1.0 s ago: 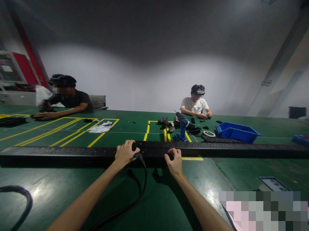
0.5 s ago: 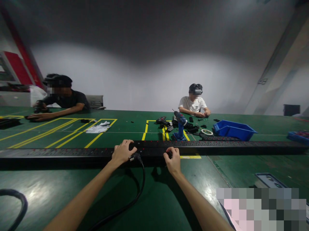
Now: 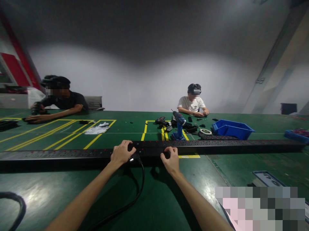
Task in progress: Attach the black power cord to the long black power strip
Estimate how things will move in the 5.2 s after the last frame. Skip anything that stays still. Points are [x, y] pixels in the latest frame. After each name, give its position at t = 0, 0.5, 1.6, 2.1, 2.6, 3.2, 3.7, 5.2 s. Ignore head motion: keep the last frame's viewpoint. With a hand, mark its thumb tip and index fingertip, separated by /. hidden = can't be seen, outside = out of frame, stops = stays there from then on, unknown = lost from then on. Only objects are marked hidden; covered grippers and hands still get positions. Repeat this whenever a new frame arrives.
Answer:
black power cord with plug: [141, 189] [140, 189] [137, 185] [130, 184] [124, 185] [124, 188] [137, 188] [137, 187]
left hand: [134, 147]/[133, 143] [137, 160]/[143, 152] [148, 150]/[148, 146] [146, 150]/[144, 146] [145, 150]/[144, 145] [145, 150]/[146, 143] [145, 153]/[149, 146] [155, 141]/[153, 141]
right hand: [163, 153]/[165, 151] [169, 148]/[169, 150] [169, 148]/[169, 150] [169, 149]/[168, 150] [169, 149]/[169, 150] [169, 149]/[168, 150] [169, 149]/[168, 150] [143, 162]/[143, 152]

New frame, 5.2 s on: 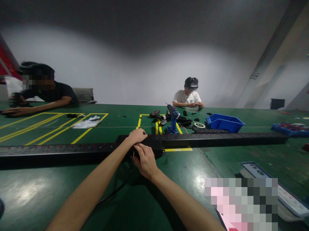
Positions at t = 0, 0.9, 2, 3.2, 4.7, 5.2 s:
left hand: [147, 135]/[145, 135] [147, 133]/[145, 135] [133, 154]/[138, 141] [135, 153]/[134, 141] [136, 153]/[135, 143] [136, 154]/[136, 142]
right hand: [134, 157]/[134, 146] [136, 157]/[132, 150] [138, 149]/[135, 146] [140, 154]/[142, 143] stops

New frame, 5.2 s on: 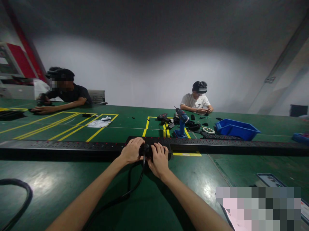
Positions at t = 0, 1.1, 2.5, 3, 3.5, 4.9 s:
right hand: [150, 157]/[151, 145] [150, 156]/[151, 145] [146, 149]/[145, 144] [144, 145]/[145, 144] stops

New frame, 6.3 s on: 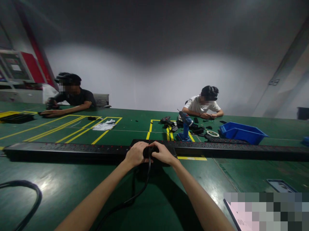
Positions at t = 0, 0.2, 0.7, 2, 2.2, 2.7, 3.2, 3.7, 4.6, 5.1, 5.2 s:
black power cord with plug: [145, 185] [145, 186] [145, 185] [143, 187] [141, 189] [141, 191] [144, 190] [144, 189] [144, 187] [143, 190] [143, 190]
left hand: [153, 161]/[151, 146] [152, 160]/[151, 145] [153, 161]/[151, 146] [146, 151]/[150, 145] stops
right hand: [152, 152]/[149, 147] [150, 148]/[149, 147] [151, 156]/[150, 148] [150, 147]/[150, 154] [151, 150]/[149, 158] [151, 149]/[148, 157] [150, 148]/[150, 155] unknown

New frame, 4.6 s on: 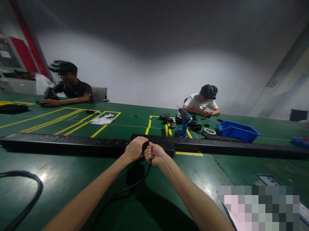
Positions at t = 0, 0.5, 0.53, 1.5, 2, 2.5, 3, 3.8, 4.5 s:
black power cord with plug: [143, 179] [142, 182] [142, 182] [142, 180] [140, 179] [140, 177] [137, 175] [146, 165] [154, 165]
left hand: [146, 147]/[149, 140] [146, 148]/[149, 142] [146, 148]/[149, 142] [144, 148]/[149, 140] [144, 146]/[149, 142] [144, 146]/[149, 142] [144, 147]/[149, 140] [151, 153]/[149, 142] [150, 146]/[149, 136]
right hand: [148, 143]/[152, 148] [150, 146]/[149, 154] [150, 145]/[149, 153] [150, 145]/[149, 152] [150, 144]/[150, 150] [150, 143]/[150, 149] [150, 142]/[150, 146] [169, 101]/[170, 122] [166, 118]/[164, 134]

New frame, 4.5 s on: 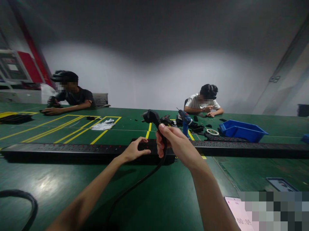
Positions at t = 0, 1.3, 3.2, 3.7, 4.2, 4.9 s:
black power cord with plug: [148, 176] [136, 172] [178, 138] [183, 147] [168, 128] [148, 169]
left hand: [149, 151]/[148, 141] [153, 124]/[152, 118] [174, 149]/[178, 141] [174, 155]/[169, 138] [159, 130]/[154, 113] [151, 131]/[161, 123]
right hand: [159, 124]/[158, 141] [160, 123]/[160, 128] [190, 127]/[168, 139] unknown

